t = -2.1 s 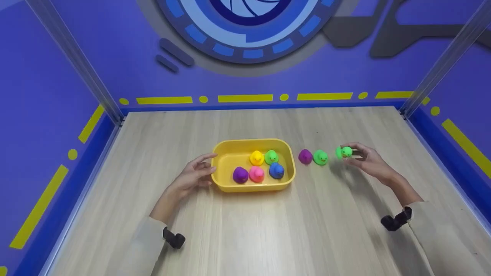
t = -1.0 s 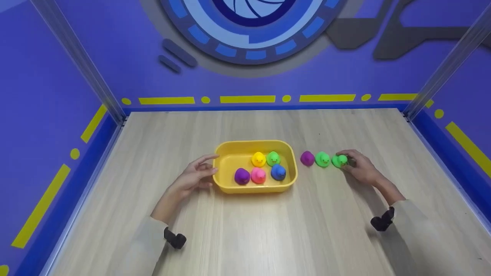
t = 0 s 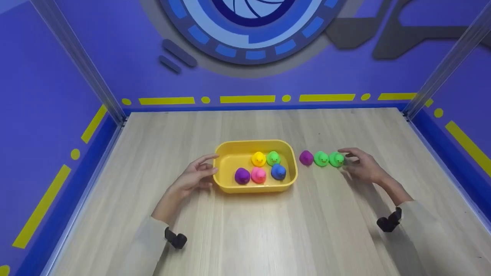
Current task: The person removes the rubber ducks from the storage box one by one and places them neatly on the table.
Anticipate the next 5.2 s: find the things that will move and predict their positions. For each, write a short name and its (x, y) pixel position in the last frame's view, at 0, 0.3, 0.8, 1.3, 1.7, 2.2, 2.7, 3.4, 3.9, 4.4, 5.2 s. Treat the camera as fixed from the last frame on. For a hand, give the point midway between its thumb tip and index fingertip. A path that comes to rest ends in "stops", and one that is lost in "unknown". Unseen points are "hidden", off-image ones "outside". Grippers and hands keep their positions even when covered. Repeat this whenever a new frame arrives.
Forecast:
purple rubber duck: (242, 176) (242, 176) (242, 176) (242, 176) (242, 176) (242, 176) (242, 176) (242, 176) (242, 175) (244, 168) (257, 161)
right hand: (344, 162) (350, 160) (342, 151) (322, 149) (302, 149) (274, 158) (250, 170) (240, 181) (240, 180) (243, 174) (257, 168)

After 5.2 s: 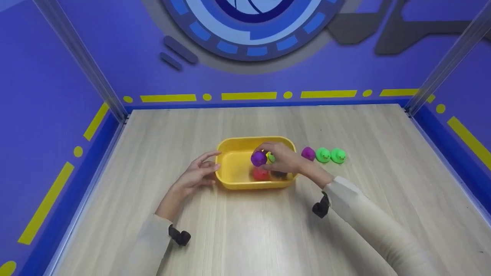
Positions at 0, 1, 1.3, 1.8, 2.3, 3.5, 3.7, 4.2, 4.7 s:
purple rubber duck: (259, 158) (272, 154) (280, 151) (294, 151) (307, 151) (352, 149) (355, 150) (358, 154) (356, 162)
right hand: (259, 165) (272, 161) (279, 157) (293, 157) (306, 157) (350, 153) (355, 154) (358, 158) (356, 167)

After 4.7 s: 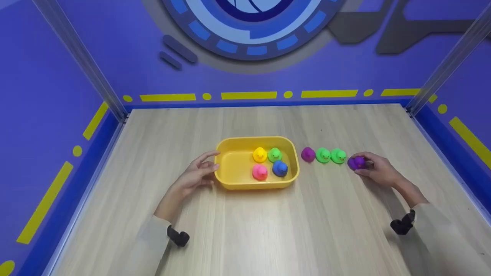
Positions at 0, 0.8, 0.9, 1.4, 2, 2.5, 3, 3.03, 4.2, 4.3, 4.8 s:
right hand: (356, 167) (357, 164) (356, 164) (353, 160) (356, 154) (335, 147) (310, 148) (309, 148) (265, 167) (264, 170) (261, 177)

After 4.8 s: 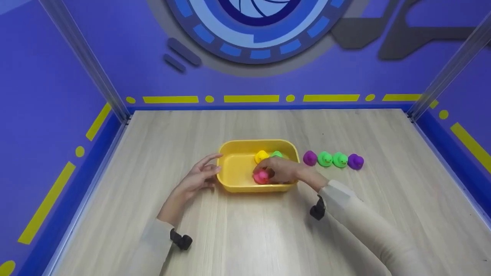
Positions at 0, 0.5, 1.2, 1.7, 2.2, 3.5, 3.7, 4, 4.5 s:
pink rubber duck: (262, 176) (261, 176) (261, 175) (265, 170) (271, 166) (311, 149) (317, 150) (330, 153) (350, 153)
right hand: (263, 180) (261, 180) (262, 179) (266, 175) (272, 172) (310, 156) (317, 156) (328, 159) (348, 158)

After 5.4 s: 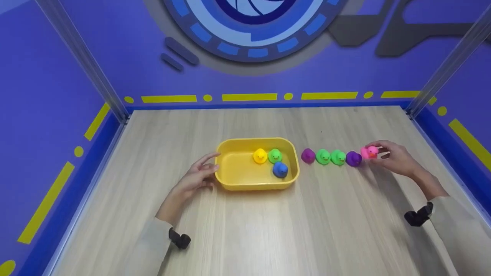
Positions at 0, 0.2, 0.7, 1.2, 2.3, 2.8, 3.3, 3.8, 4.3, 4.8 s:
right hand: (370, 157) (368, 159) (369, 158) (369, 162) (369, 164) (374, 161) (374, 157) (368, 154) (353, 151) (332, 150)

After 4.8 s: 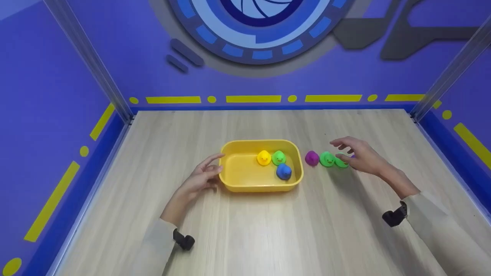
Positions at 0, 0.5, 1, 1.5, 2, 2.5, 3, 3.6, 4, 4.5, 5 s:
yellow rubber duck: (264, 158) (264, 158) (264, 158) (264, 158) (264, 158) (262, 161) (262, 163) (261, 164) (263, 162) (273, 156) (279, 152)
right hand: (336, 153) (320, 155) (301, 156) (282, 153) (268, 158) (263, 164) (262, 169) (260, 171) (260, 169) (271, 164) (277, 159)

